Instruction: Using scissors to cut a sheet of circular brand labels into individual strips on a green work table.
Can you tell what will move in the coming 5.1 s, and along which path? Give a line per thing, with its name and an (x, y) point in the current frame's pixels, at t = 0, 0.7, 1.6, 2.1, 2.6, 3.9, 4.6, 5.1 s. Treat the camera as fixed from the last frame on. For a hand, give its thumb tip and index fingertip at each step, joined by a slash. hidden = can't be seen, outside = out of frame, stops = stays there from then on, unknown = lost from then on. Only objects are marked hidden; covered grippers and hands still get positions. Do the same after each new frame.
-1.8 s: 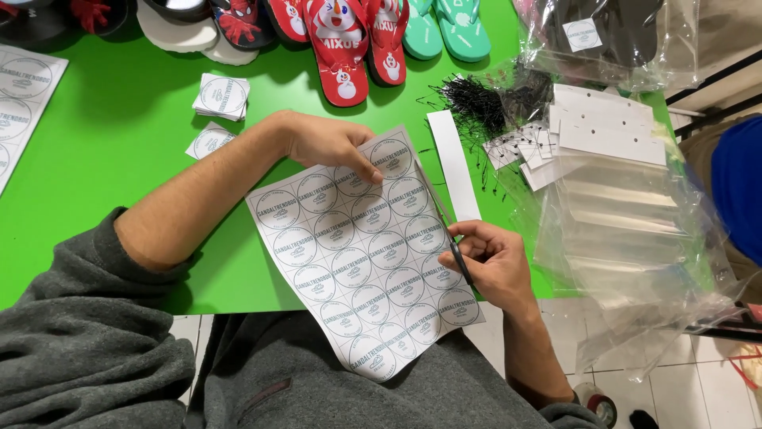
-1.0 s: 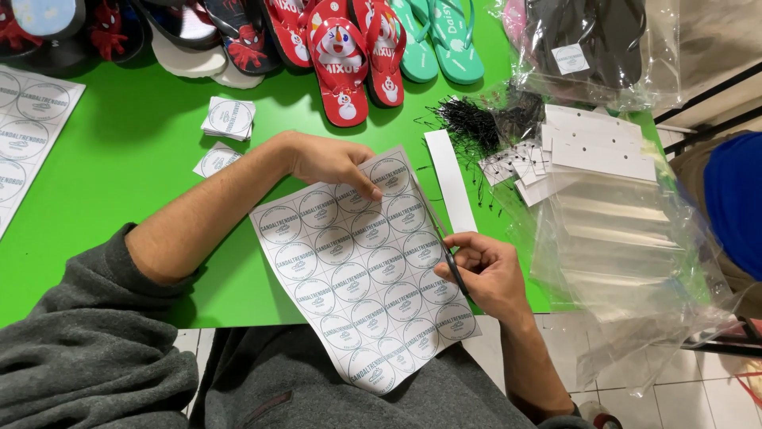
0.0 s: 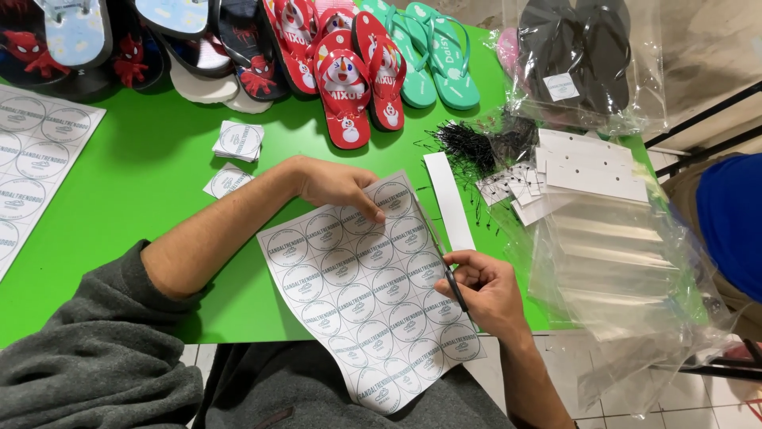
left hand: (386, 222)/(388, 228) (386, 225)/(387, 230) (384, 224)/(391, 230) (404, 193)/(385, 211) (406, 194)/(379, 206) (404, 199)/(380, 215) (397, 194)/(400, 208) (399, 197)/(395, 214)

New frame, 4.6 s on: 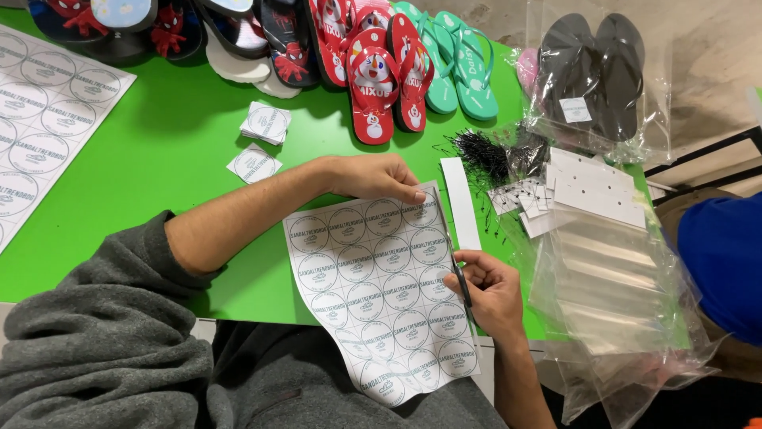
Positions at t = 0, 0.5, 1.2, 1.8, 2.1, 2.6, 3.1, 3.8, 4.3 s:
sheet of circular brand labels: (383, 292) (379, 291) (377, 292) (378, 293) (378, 290) (381, 276) (425, 233) (437, 208) (372, 205)
black-handled scissors: (456, 266) (455, 267) (455, 266) (454, 264) (459, 261) (472, 258) (528, 252) (515, 249) (518, 241)
thin white paper strip: hidden (471, 323) (469, 322) (469, 321) (459, 312) stops
left hand: (415, 194)/(416, 208) (418, 196)/(411, 213) (417, 199)/(409, 215) (417, 200)/(409, 215) (418, 198)/(414, 213) (421, 179)/(431, 187) (394, 105)/(425, 163) (398, 196)/(412, 177) (365, 168)/(391, 151)
right hand: (447, 278)/(454, 258) (445, 279)/(451, 258) (444, 279)/(450, 258) (445, 277)/(451, 256) (446, 276)/(453, 257) (448, 277)/(463, 256) (485, 261)/(505, 254) (487, 260)/(505, 250) (490, 262)/(496, 246)

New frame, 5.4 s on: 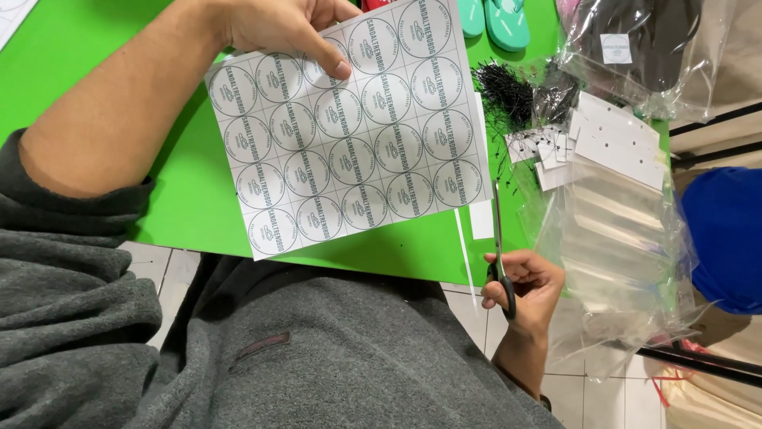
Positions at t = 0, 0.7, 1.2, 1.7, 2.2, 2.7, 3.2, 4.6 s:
sheet of circular brand labels: (348, 127) (344, 129) (342, 133) (343, 135) (343, 135) (343, 135) (343, 141) (339, 146)
left hand: (343, 80)/(379, 64) (343, 74)/(355, 63) (341, 78)/(367, 58) (342, 79)/(372, 62) (342, 79)/(373, 62) (343, 79)/(369, 65) (341, 92)/(376, 69) (340, 98)/(381, 76)

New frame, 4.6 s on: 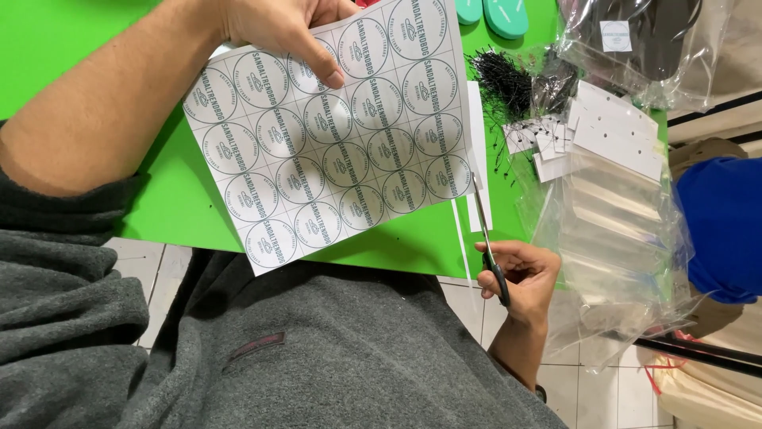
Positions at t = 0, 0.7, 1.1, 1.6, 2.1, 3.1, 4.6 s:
sheet of circular brand labels: (333, 137) (334, 142) (333, 145) (333, 149) (334, 152) stops
left hand: (334, 88)/(376, 65) (335, 94)/(373, 68) (340, 94)/(378, 69) (345, 100)/(383, 81) (346, 105)/(382, 89) (348, 111)/(381, 98) (356, 112)/(383, 96)

